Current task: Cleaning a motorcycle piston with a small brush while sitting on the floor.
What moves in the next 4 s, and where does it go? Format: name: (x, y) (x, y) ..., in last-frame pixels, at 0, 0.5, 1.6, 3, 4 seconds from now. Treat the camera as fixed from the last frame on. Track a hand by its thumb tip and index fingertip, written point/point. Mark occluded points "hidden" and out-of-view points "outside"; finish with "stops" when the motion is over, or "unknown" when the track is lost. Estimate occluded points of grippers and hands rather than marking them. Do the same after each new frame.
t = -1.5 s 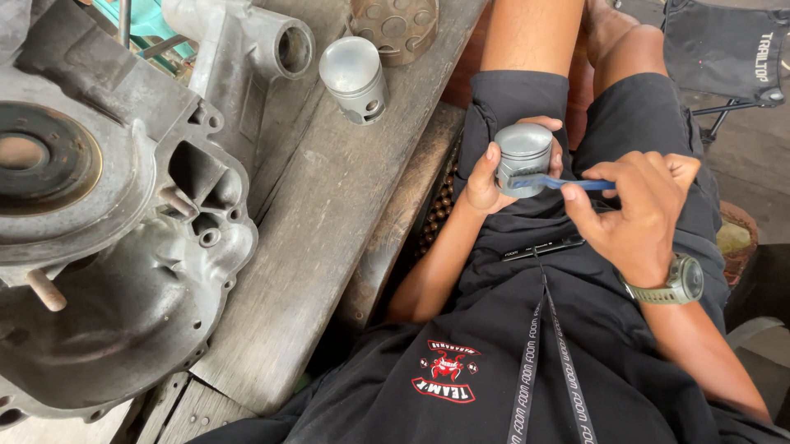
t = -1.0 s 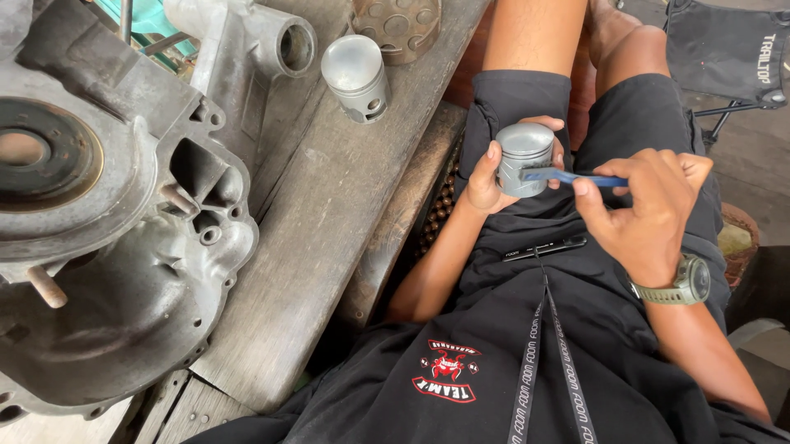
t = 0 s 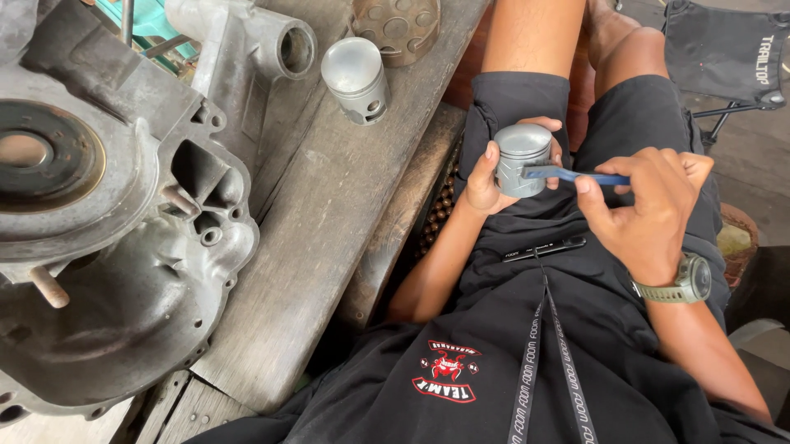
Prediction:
small blue-handled brush: (579, 176) (562, 186) (585, 182) (583, 179) (583, 173)
right hand: (585, 179)/(603, 181) (564, 188)/(584, 185) (586, 185)/(616, 178) (594, 187)/(606, 174) (607, 183)/(611, 170)

